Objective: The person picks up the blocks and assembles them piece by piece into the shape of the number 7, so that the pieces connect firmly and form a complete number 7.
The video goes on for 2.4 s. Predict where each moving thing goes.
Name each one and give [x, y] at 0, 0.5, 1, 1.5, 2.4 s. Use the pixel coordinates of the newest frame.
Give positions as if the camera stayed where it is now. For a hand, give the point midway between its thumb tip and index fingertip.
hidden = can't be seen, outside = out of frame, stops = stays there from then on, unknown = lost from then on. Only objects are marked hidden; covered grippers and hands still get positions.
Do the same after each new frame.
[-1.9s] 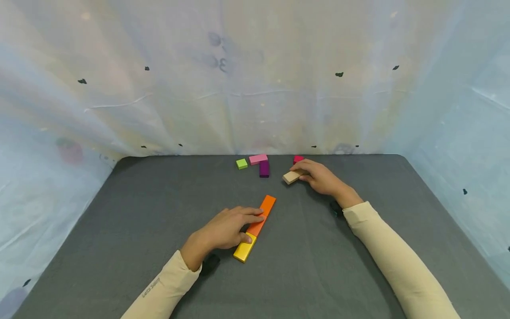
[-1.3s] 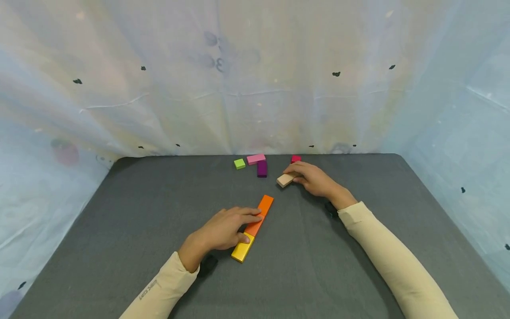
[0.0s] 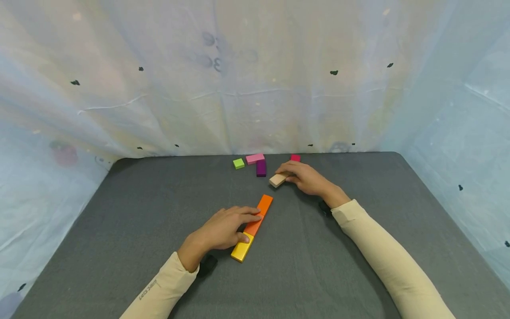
natural wood rectangular block: [280, 178] [277, 183] [274, 186] stops
right hand: [278, 177] [275, 180] [272, 184] stops

